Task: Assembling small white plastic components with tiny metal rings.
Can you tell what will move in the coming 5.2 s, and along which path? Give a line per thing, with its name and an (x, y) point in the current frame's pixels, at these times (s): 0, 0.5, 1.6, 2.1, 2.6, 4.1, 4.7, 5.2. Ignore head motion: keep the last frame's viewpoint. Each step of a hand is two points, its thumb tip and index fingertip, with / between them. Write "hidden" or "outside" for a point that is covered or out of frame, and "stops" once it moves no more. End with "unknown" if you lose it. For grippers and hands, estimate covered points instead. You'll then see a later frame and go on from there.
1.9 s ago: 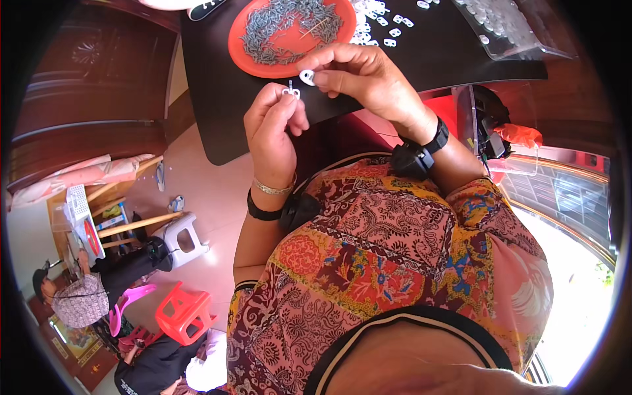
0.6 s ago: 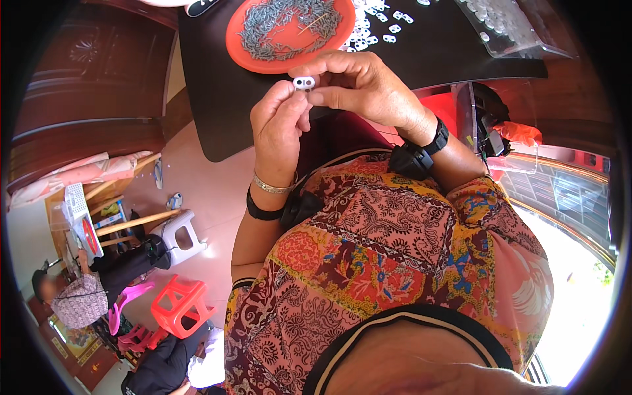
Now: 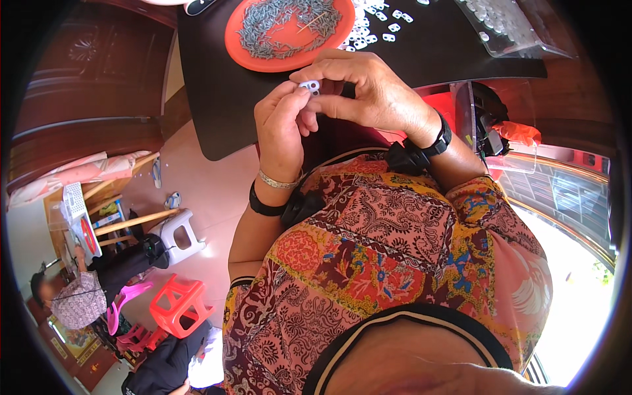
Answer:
white plastic two-ring base: hidden hidden (398, 24) (394, 25) (359, 28) (278, 86) (269, 82) (269, 80)
left hand: (300, 88)/(316, 95) (292, 86)/(314, 92) (276, 84)/(300, 95) (279, 88)/(302, 97) (292, 87)/(313, 95) (279, 83)/(293, 91) (275, 80)/(287, 88) (272, 78)/(286, 87)

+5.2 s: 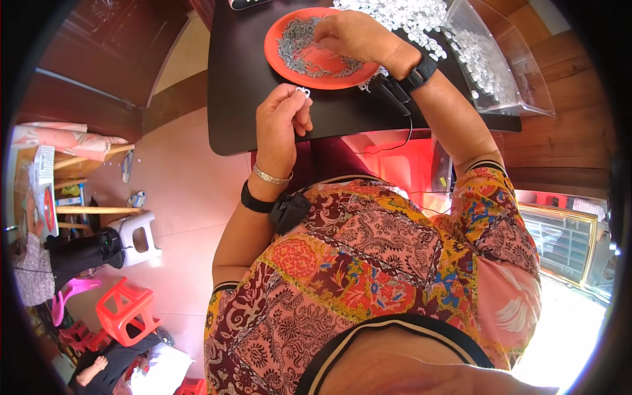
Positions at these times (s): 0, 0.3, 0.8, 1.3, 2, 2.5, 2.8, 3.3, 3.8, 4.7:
white plastic two-ring base: (303, 92) (305, 93) (301, 93) (316, 94) (323, 102) (326, 107) (324, 109) (325, 107) (328, 109) (311, 100)
small gray metal pin: hidden hidden hidden hidden (326, 97) (323, 104) (325, 103) (327, 102) (322, 100) (314, 95)
left hand: (298, 92)/(307, 104) (300, 93)/(308, 104) (295, 93)/(304, 104) (309, 95)/(317, 106) (317, 104)/(319, 116) (321, 111)/(319, 125) (322, 115)/(319, 126) (319, 106)/(322, 120) (325, 111)/(324, 123) (307, 101)/(310, 116)
right hand: (322, 42)/(321, 38) (310, 51)/(307, 47) (313, 38)/(311, 33) (334, 77)/(325, 81) (330, 87)/(327, 95) (325, 99)/(326, 106) (325, 105)/(330, 111) (333, 94)/(326, 103) (331, 101)/(335, 109) outside

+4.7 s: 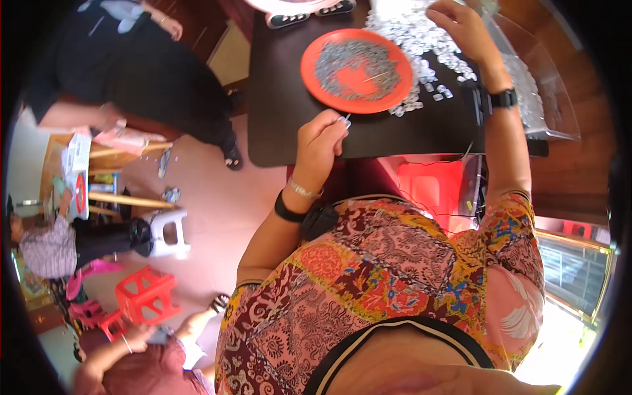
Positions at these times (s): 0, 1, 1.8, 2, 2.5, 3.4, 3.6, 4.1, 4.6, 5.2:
white plastic two-ring base: (345, 122) (347, 130) (345, 129) (345, 130) (346, 129) (362, 109) (359, 113) (355, 120) stops
small gray metal pin: (348, 117) (351, 126) (348, 124) (348, 126) (350, 125) (360, 112) (364, 108) (360, 116) (356, 122) hidden
white plastic two-hole cover: hidden hidden hidden hidden hidden (367, 110) (368, 121) (370, 110) (366, 117) (357, 120)
left hand: (341, 122)/(344, 136) (345, 132)/(344, 144) (342, 130)/(343, 140) (342, 131)/(342, 141) (342, 132)/(342, 142) (360, 109)/(365, 119) (353, 112)/(361, 124) (353, 123)/(349, 134) stops
right hand: (430, 14)/(431, 14) (422, 19)/(411, 3) (431, 50)/(422, 41) (428, 42)/(425, 39) (426, 51)/(422, 47) (377, 114)/(367, 103) (374, 128)/(367, 113) (379, 109)/(369, 102) (374, 114)/(363, 108) (366, 121)/(356, 114)

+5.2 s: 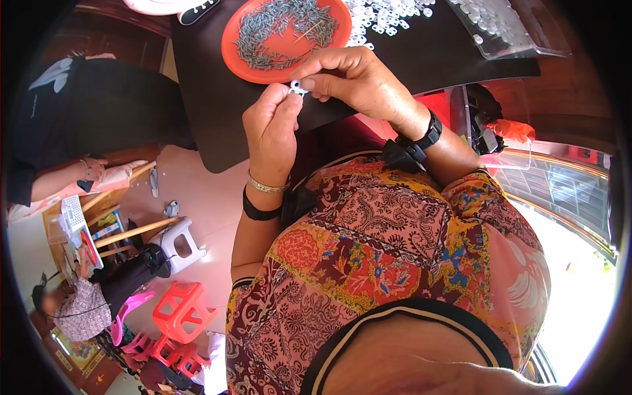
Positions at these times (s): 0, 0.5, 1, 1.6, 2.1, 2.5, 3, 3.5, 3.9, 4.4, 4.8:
white plastic two-ring base: (297, 92) (294, 87) (300, 94) (365, 32) outside hidden hidden hidden hidden hidden hidden
white plastic two-hole cover: (298, 87) (294, 85) (299, 93) (365, 31) outside hidden hidden hidden hidden hidden hidden
white plastic two-ring base: hidden hidden hidden hidden hidden hidden hidden (364, 42) (307, 93) (298, 92) (276, 89)
left hand: (294, 97)/(299, 106) (287, 91)/(301, 93) (285, 86)/(303, 91) (284, 90)/(303, 95) stops
right hand: (309, 85)/(295, 82) (304, 96)/(288, 78) (301, 106)/(289, 83) (299, 103)/(291, 90) outside outside (402, 23)/(404, 20) (370, 37)/(368, 34) (320, 94)/(317, 85) (311, 83)/(305, 73) (304, 25)/(305, 21)

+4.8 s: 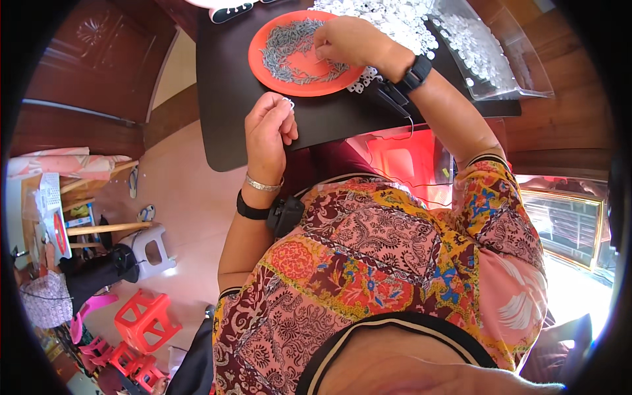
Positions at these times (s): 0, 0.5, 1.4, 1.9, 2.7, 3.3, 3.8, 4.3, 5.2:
white plastic two-ring base: (289, 104) (292, 100) (299, 106) (302, 109) (301, 109) (289, 109) (289, 109) (295, 106) (282, 112)
small gray metal pin: hidden hidden (315, 92) (305, 103) (297, 102) (292, 102) (292, 102) (299, 100) (285, 105)
white plastic two-hole cover: hidden hidden hidden hidden hidden hidden hidden (326, 82) (305, 107)
left hand: (283, 101)/(289, 112) (287, 99)/(292, 112) (295, 107)/(300, 117) (300, 110)/(304, 119) (301, 111)/(304, 122) (284, 107)/(290, 119) (285, 107)/(291, 118) (291, 107)/(298, 115) (273, 112)/(287, 119)
right hand: (321, 50)/(323, 46) (318, 51)/(320, 49) (318, 80)/(316, 87) (307, 97)/(310, 104) (307, 109)/(313, 105) (372, 47)/(369, 36) (378, 37)/(375, 33) (337, 82)/(322, 74) (313, 107)/(302, 103)

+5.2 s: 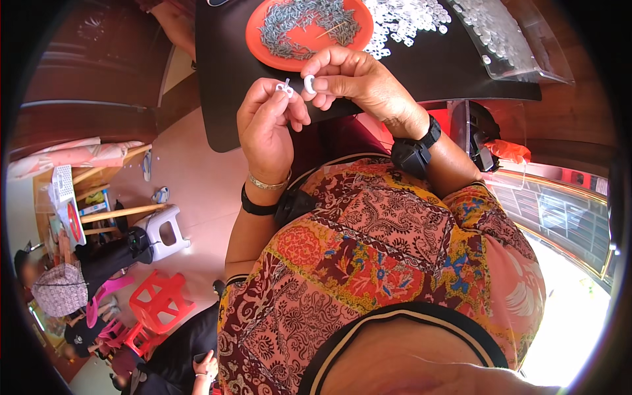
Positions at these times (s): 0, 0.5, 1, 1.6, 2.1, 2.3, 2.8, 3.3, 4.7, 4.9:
white plastic two-ring base: (284, 90) (283, 89) (286, 90) (292, 90) (294, 91) (296, 88) (302, 83) (319, 80) (304, 97) (304, 98)
white plastic two-hole cover: (309, 84) (293, 79) (298, 84) (297, 76) (296, 83) (295, 83) (301, 81) (318, 79) (304, 96) (304, 97)
left hand: (274, 90)/(290, 96) (276, 91)/(288, 95) (279, 91)/(291, 96) (287, 92)/(293, 102) (290, 93)/(296, 105) (290, 91)/(298, 102) (298, 85)/(310, 97) (314, 81)/(326, 89) (287, 91)/(303, 100) (290, 91)/(304, 100)
right hand: (317, 84)/(306, 80) (302, 77)/(298, 74) (307, 82)/(303, 79) (308, 73)/(302, 70) (308, 82)/(298, 77) (309, 83)/(299, 76) (311, 93)/(303, 80) (319, 94)/(310, 70) (305, 105)/(299, 93) (307, 104)/(301, 94)

